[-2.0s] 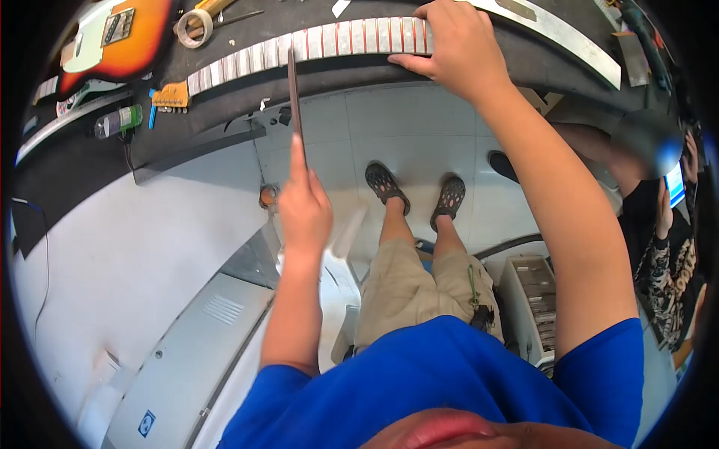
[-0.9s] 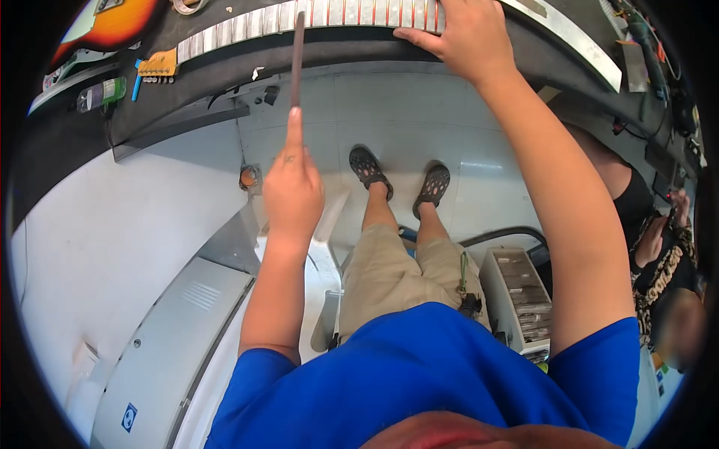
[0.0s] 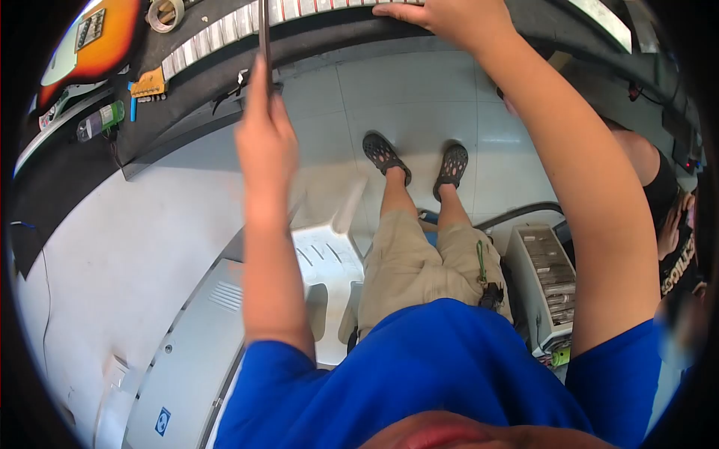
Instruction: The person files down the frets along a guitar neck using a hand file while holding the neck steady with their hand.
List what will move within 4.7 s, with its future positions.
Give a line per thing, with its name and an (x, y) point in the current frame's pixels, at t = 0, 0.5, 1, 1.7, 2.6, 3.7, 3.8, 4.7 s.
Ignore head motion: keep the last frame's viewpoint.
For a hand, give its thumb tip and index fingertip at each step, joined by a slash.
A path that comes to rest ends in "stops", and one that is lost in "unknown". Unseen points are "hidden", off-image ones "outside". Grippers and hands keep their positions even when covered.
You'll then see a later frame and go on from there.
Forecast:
long metal hand file: (264, 31) (275, 77) (265, 30) (275, 76) (277, 70) (265, 12) (275, 80) (271, 76)
left hand: (277, 96)/(263, 60) (293, 125)/(276, 90) (283, 97)/(266, 61) (288, 128)/(270, 91) (294, 128)/(275, 94) (278, 82)/(262, 47) (291, 149)/(273, 112) (282, 132)/(265, 100)

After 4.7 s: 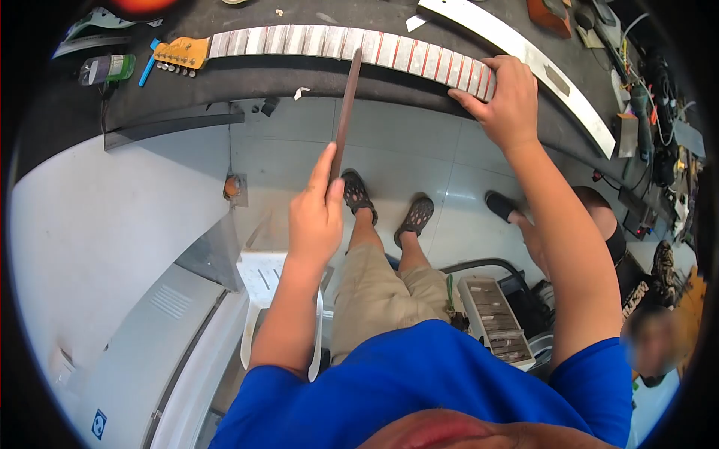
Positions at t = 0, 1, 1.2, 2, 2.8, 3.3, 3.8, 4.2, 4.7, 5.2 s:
long metal hand file: (346, 110) (359, 59) (359, 60) (364, 46) (362, 46) (361, 50) (358, 65) (358, 63) (345, 109) (351, 106)
left hand: (338, 167)/(333, 130) (350, 119)/(346, 82) (349, 120)/(346, 83) (360, 81)/(357, 45) (358, 80)/(355, 47) (362, 72)/(360, 43) (350, 119)/(348, 79) (355, 101)/(352, 64) (337, 178)/(332, 142) (347, 165)/(341, 130)

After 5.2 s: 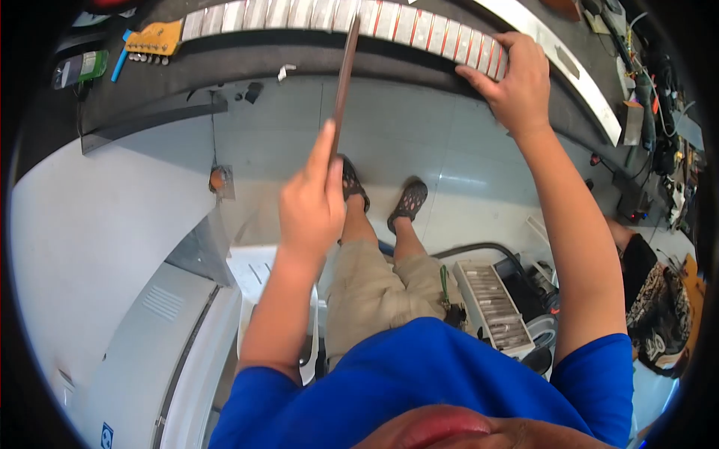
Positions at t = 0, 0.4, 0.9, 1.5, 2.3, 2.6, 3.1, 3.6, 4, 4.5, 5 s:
long metal hand file: (344, 83) (342, 91) (344, 75) (341, 97) (348, 50) (357, 25) (354, 31) (356, 32) (347, 161) outside (372, 111)
left hand: (340, 151)/(333, 112) (342, 153)/(334, 111) (342, 148)/(335, 106) (336, 182)/(326, 138) (341, 125)/(338, 81) (358, 50)/(355, 15) (344, 85)/(343, 40) (345, 101)/(342, 55) (337, 237)/(329, 201) (357, 27)/outside (364, 199)/(359, 157)

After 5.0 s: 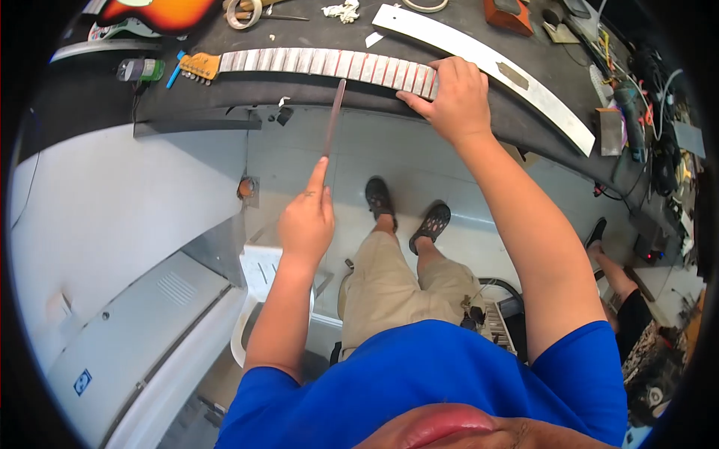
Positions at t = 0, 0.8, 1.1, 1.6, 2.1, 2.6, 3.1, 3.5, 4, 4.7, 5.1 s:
long metal hand file: (333, 128) (306, 103) (326, 43) (333, 36) (328, 27) (338, 112) (339, 82) (339, 67) (336, 69) (345, 53) (345, 50)
left hand: (325, 191)/(321, 159) (295, 155)/(293, 130) (315, 86)/(314, 67) (317, 92)/(317, 64) (317, 68)/(316, 44) (328, 176)/(324, 141) (331, 137)/(328, 101) (334, 93)/(335, 64) (325, 122)/(325, 90) (337, 79)/(342, 48) (334, 86)/(334, 58)

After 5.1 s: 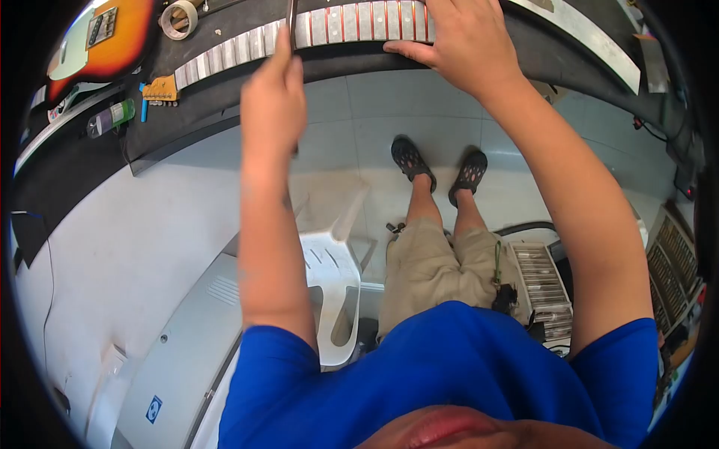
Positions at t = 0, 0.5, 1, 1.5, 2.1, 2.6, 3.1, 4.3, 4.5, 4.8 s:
long metal hand file: (293, 16) (293, 24) (296, 52) (304, 95) (295, 37) (293, 33) (295, 41) (296, 90) (301, 89) (290, 29)
left hand: (296, 63)/(285, 29) (297, 72)/(285, 35) (307, 117)/(293, 81) (315, 153)/(300, 117) (301, 81)/(289, 46) (299, 55)/(290, 25) (300, 68)/(290, 35) (302, 161)/(291, 130) (306, 157)/(292, 125) (300, 96)/(289, 64)

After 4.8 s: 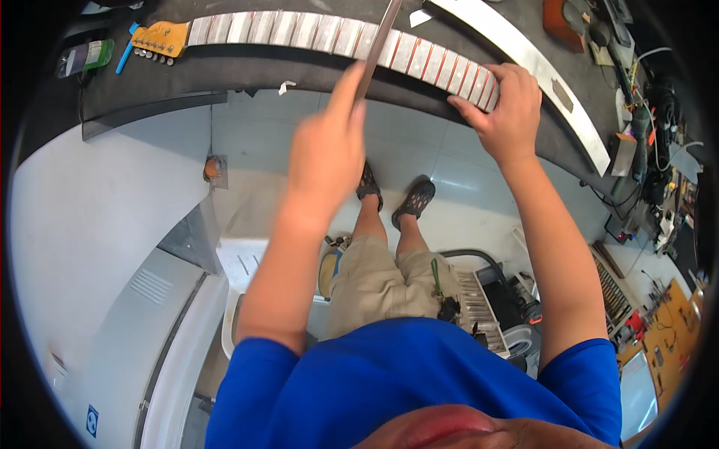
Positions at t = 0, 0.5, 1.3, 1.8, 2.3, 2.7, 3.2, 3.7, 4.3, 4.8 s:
long metal hand file: (379, 40) (363, 90) (382, 36) (372, 62) (361, 102) (362, 97) (360, 102) (349, 143) (369, 69) (358, 105)
left hand: (359, 113)/(357, 74) (349, 165)/(342, 124) (368, 97)/(366, 50) (353, 143)/(350, 94) (351, 170)/(344, 134) (346, 176)/(342, 138) (350, 170)/(344, 132) (336, 216)/(331, 180) (354, 146)/(351, 100) (345, 184)/(338, 143)

